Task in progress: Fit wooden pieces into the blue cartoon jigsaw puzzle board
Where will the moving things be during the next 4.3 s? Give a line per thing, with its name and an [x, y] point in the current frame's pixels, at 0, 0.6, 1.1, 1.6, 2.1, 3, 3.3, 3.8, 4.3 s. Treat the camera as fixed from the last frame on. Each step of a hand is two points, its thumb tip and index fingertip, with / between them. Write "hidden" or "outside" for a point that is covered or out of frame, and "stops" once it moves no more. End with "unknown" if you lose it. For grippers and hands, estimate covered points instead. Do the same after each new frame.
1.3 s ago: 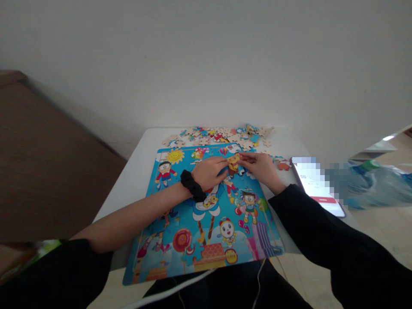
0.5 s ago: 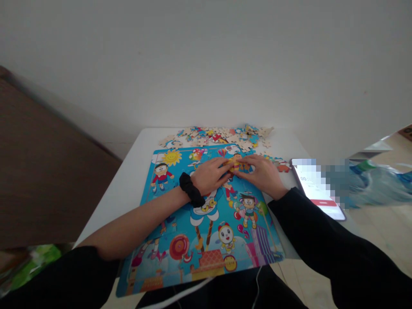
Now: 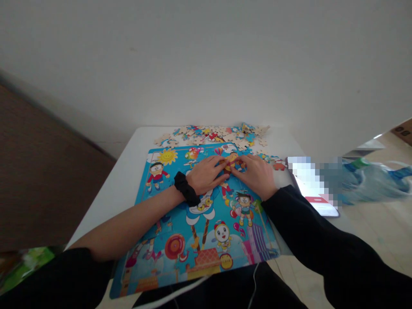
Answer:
yellow and brown puzzle piece: hidden hidden hidden hidden hidden hidden [214, 134] [226, 165] [227, 169]
left hand: [230, 177]/[229, 164] [230, 176]/[229, 164] [231, 178]/[230, 163] [231, 180]/[235, 164] [232, 181]/[236, 162] [218, 141]/[217, 136] [220, 141]/[218, 136] [226, 166]/[235, 168] [229, 178]/[224, 174]
right hand: [231, 167]/[236, 163] [236, 165]/[242, 165] [235, 166]/[238, 160] [237, 167]/[239, 165] [238, 166]/[237, 167] [239, 166]/[239, 169] [241, 162]/[241, 165] stops

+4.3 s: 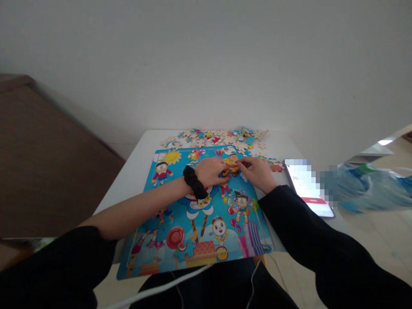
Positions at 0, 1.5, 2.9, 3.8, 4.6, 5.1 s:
red and blue puzzle piece: hidden hidden [198, 132] [159, 177] hidden hidden
left hand: [228, 178]/[224, 174] [225, 174]/[232, 174] [200, 137]/[202, 130] [170, 175]/[165, 169] [171, 176]/[172, 161] [246, 132]/[245, 127]
right hand: [239, 164]/[236, 166] [237, 171]/[236, 172] [229, 178]/[230, 176] [230, 177]/[231, 176] [229, 177]/[232, 178] [230, 173]/[232, 176]

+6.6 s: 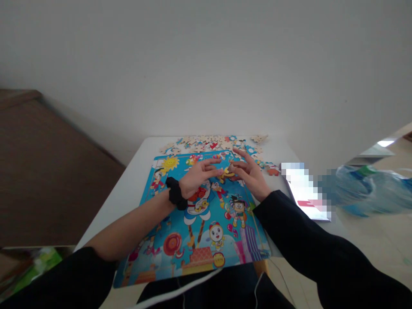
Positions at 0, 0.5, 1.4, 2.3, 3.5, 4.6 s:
blue puzzle piece with yellow sun rays: [224, 165] [223, 169] [208, 163] [212, 167] [154, 165] hidden
yellow and orange puzzle piece: [225, 173] [228, 176] [216, 167] [226, 166] [224, 172] [224, 171]
left hand: [225, 172]/[224, 163] [227, 179]/[222, 169] [217, 166]/[209, 167] [219, 166]/[217, 165] [167, 174]/[165, 161] [200, 152]/[197, 144]
right hand: [231, 167]/[232, 151] [233, 167]/[229, 160] [244, 161]/[245, 150] [231, 167]/[232, 165] [229, 172]/[226, 171] [228, 174]/[225, 173]

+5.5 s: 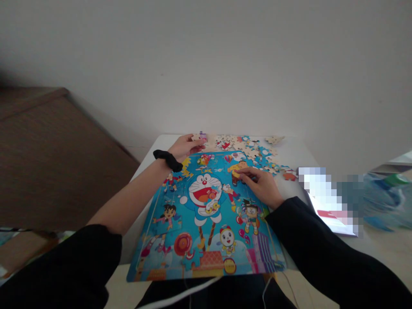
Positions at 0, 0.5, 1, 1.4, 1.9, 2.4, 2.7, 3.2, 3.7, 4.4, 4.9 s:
white puzzle piece with red markings: [200, 138] [227, 174] [236, 174] [242, 170] [240, 177] [277, 154] hidden hidden hidden hidden hidden
left hand: [208, 143]/[203, 142] [221, 177]/[226, 173] [216, 182]/[228, 181] [212, 178]/[225, 174] [222, 190]/[223, 190] [222, 183]/[225, 184] [221, 181]/[228, 181] [227, 188]/[233, 179] [232, 197]/[237, 180] stops
right hand: [241, 174]/[237, 173] [240, 179]/[234, 177] [234, 184]/[233, 159] [240, 175]/[241, 166] [237, 181]/[235, 178] [270, 157]/[273, 150] [265, 158]/[267, 148] [242, 168]/[242, 164] [243, 165]/[239, 164] [241, 169]/[240, 167] [239, 172]/[236, 169]

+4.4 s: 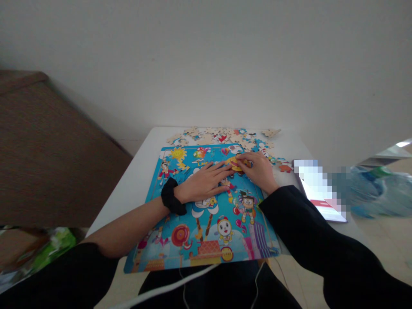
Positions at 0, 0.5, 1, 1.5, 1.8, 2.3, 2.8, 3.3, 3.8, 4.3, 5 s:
right hand: [237, 161]/[236, 160] [236, 165]/[233, 162] [237, 166]/[235, 168] [246, 160]/[241, 158] [253, 160]/[244, 158] [245, 165]/[244, 162] [244, 166]/[245, 166] stops

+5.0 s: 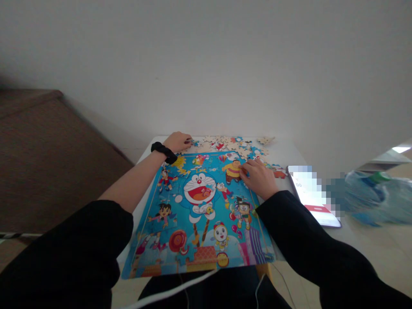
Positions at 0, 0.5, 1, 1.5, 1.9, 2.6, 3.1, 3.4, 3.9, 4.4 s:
purple striped puzzle piece: [189, 142] [207, 160] [218, 174] [217, 174] [215, 174] [258, 242] [261, 240] [262, 242] [262, 242] [256, 237]
light blue and pink puzzle piece: hidden [209, 158] [224, 179] [229, 173] [224, 179] [233, 173] [232, 174] [232, 173] [232, 173] [239, 164]
left hand: [191, 144]/[191, 142] [208, 156]/[209, 158] [225, 176]/[223, 180] [218, 175]/[224, 167] [220, 180]/[227, 167] [264, 248]/[268, 245] [266, 243]/[258, 237] [269, 249]/[262, 243] [262, 248]/[267, 251] [194, 209]/[194, 194]
right hand: [241, 170]/[242, 172] [239, 166]/[235, 165] [230, 176]/[226, 173] [234, 171]/[231, 171] [230, 176]/[226, 174] [234, 172]/[234, 175] [234, 173]/[234, 175] [234, 173]/[234, 173] [235, 172]/[235, 174] [244, 163]/[243, 164]

